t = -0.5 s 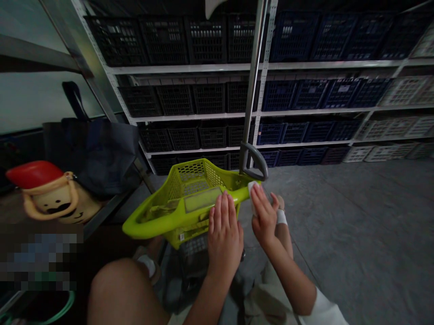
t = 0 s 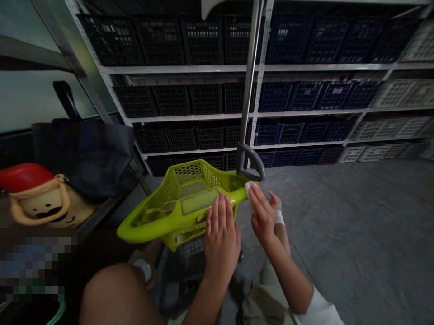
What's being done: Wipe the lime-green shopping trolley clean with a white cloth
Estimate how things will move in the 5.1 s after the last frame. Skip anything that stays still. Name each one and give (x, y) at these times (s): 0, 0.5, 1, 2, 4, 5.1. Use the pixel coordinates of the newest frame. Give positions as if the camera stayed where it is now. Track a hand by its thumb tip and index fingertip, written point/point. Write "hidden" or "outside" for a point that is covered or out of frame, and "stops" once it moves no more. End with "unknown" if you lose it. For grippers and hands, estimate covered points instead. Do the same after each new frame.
lime-green shopping trolley: (192, 202) (189, 203) (191, 203) (193, 202) (228, 208) (216, 201)
white cloth: (250, 187) (232, 194) (234, 195) (243, 190) (256, 216) (240, 214)
left hand: (233, 221)/(228, 196) (233, 221)/(227, 197) (232, 221)/(228, 197) (232, 221)/(228, 197) (129, 190)/(122, 179) (192, 219)/(194, 197)
right hand: (254, 211)/(244, 194) (249, 211)/(237, 196) (250, 211)/(240, 195) (249, 214)/(243, 197) (261, 221)/(251, 209) (249, 226)/(240, 205)

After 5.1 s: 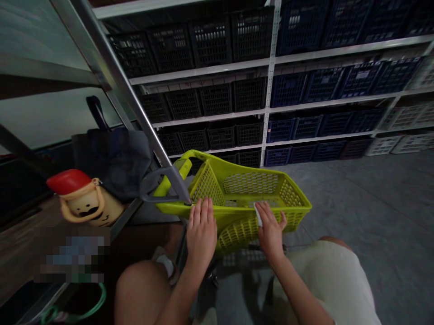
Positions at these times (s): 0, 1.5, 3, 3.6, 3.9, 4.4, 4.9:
white cloth: (258, 214) (218, 215) (241, 216) (234, 216) (250, 215) (259, 215) (226, 215)
left hand: (211, 218)/(212, 197) (215, 226)/(215, 204) (217, 225)/(213, 204) (218, 226)/(215, 203) (219, 225)/(215, 203) (215, 230)/(211, 208) (214, 232)/(212, 212)
right hand: (269, 226)/(258, 204) (226, 230)/(214, 208) (252, 232)/(240, 208) (247, 233)/(233, 208) (257, 229)/(247, 205) (268, 229)/(257, 207) (238, 233)/(223, 208)

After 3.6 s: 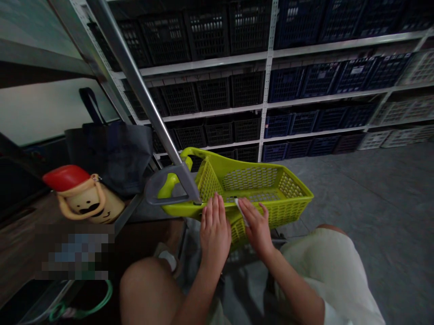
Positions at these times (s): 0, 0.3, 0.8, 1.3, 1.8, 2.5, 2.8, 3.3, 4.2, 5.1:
white cloth: (239, 208) (255, 207) (263, 206) (232, 207) (220, 211) (221, 212) (265, 205) (235, 207) (271, 205) (225, 212)
left hand: (224, 217)/(221, 195) (225, 217)/(222, 195) (221, 221)/(217, 200) (221, 224)/(219, 203) (218, 225)/(218, 204) (219, 225)/(220, 204) (222, 223)/(219, 203) stops
right hand: (252, 223)/(238, 200) (261, 219)/(251, 196) (272, 219)/(261, 198) (243, 223)/(228, 200) (228, 223)/(213, 202) (232, 224)/(218, 202) (273, 219)/(262, 198) (246, 223)/(231, 201) (275, 218)/(266, 197) (231, 224)/(218, 203)

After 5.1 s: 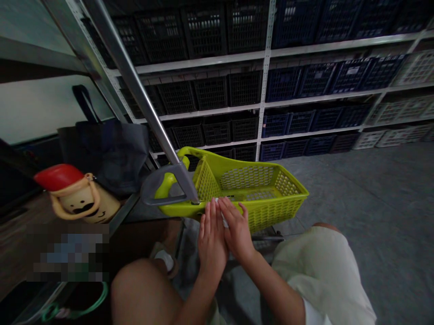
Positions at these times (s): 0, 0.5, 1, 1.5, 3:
white cloth: (221, 211) (240, 207) (257, 205) (267, 204) (222, 207)
right hand: (227, 223)/(214, 202) (250, 220)/(238, 199) (263, 218)/(253, 198) (271, 217)/(263, 195) (233, 222)/(219, 201)

